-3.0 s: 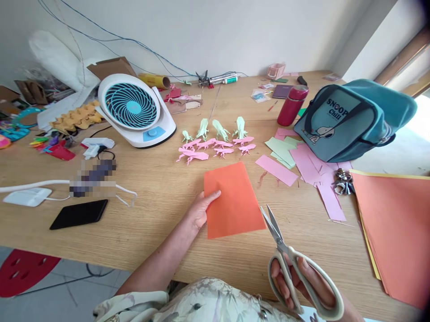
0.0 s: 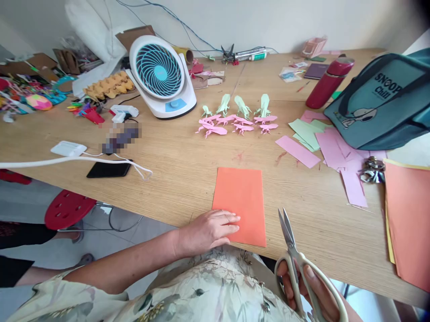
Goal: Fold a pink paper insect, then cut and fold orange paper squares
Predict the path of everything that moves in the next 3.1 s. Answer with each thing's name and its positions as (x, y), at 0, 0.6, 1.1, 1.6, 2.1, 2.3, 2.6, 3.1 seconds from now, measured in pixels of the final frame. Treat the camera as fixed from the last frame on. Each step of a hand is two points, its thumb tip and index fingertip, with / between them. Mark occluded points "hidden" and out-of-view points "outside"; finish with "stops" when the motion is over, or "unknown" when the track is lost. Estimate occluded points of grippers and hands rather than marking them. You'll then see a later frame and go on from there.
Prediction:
cream-handled scissors: (296, 260) (296, 263) (298, 266) (294, 272) (297, 280) (296, 280) (294, 277) (292, 293)
orange paper sheet: (239, 205) (238, 209) (240, 209) (249, 194) (247, 201) (246, 202) (243, 197) (245, 207)
left hand: (231, 247)/(241, 231) (224, 254)/(236, 238) (229, 234)/(229, 240) (247, 217)/(248, 219) (241, 241)/(244, 234) (247, 259)/(244, 236) (274, 225)/(270, 197) (274, 240)/(273, 210)
right hand: (303, 263)/(280, 273) (304, 269)/(280, 278) (306, 272)/(284, 284) (307, 274)/(275, 292) (312, 282)/(279, 297) (311, 283)/(279, 300) (307, 282)/(276, 297) (308, 301)/(278, 316)

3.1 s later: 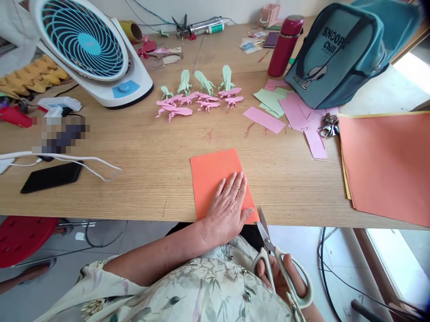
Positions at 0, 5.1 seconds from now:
orange paper sheet: (219, 183) (224, 214)
left hand: (251, 208)/(247, 180) (257, 229)/(246, 193)
right hand: (286, 252)/(262, 274) (274, 251)/(257, 270)

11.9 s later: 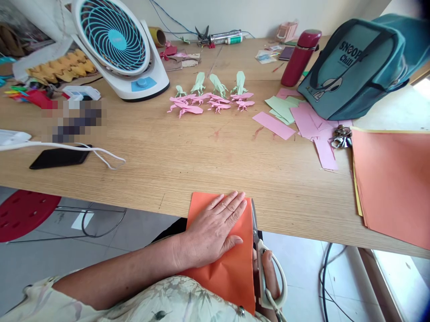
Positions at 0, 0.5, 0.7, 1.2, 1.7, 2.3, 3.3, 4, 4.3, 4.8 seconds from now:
cream-handled scissors: hidden hidden hidden (309, 235) (328, 168) stops
orange paper sheet: (222, 250) (222, 252) (222, 247) (217, 177) (213, 158) (202, 147) (194, 136) stops
orange paper sheet: hidden hidden hidden (214, 220) (213, 206) (211, 198) (231, 189) (231, 182) stops
left hand: (245, 242)/(249, 203) (243, 240)/(247, 204) (243, 231)/(247, 199) (233, 160)/(234, 142) (223, 160)/(230, 145) (214, 158)/(218, 144) (247, 180)/(250, 155) (252, 193)/(256, 166) (250, 192)/(255, 166) (248, 185)/(245, 167)

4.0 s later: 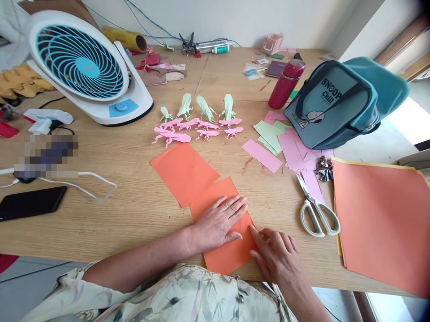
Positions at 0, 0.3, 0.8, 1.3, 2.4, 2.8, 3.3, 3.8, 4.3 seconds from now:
orange paper sheet: (224, 228) (223, 227) (223, 227) (221, 227) (227, 227) (226, 226) (225, 227) (227, 230) (228, 244)
left hand: (245, 241)/(248, 207) (243, 237)/(246, 206) (240, 231)/(237, 208) (228, 229)/(232, 210) (226, 227)/(232, 211) (226, 227)/(232, 211) (226, 227)/(232, 211) (227, 231)/(234, 213) (208, 286)/(225, 235)
right hand: (258, 248)/(254, 229) (255, 247)/(253, 228) (245, 236)/(246, 210) (234, 221)/(236, 195) (262, 256)/(268, 225) (266, 269)/(267, 239) (265, 273)/(264, 244) (256, 276)/(249, 255) (264, 286)/(250, 276)

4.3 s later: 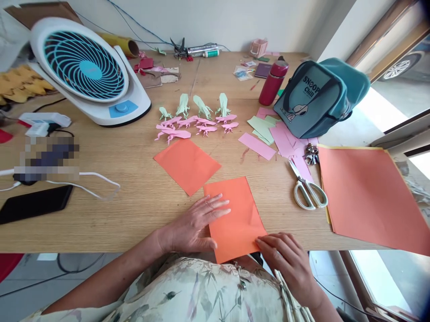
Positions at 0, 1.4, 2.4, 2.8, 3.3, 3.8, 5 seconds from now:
orange paper sheet: (187, 165) (187, 165) (228, 210) (243, 220) (251, 186) (244, 167) (267, 149)
orange paper sheet: (234, 219) (155, 145) (156, 170) (158, 167) (161, 170) (166, 175) (180, 180)
left hand: (221, 254)/(231, 213) (145, 149)/(137, 142) (148, 167)/(148, 164) (152, 165)/(149, 160) (154, 167)/(152, 162) (157, 169)/(158, 166) (170, 172)/(175, 170)
right hand: (268, 250)/(256, 243) (239, 197)/(234, 185) (247, 237)/(237, 216) (266, 252)/(254, 239) (281, 195)/(263, 190) (274, 168)/(257, 166) (287, 171)/(281, 153)

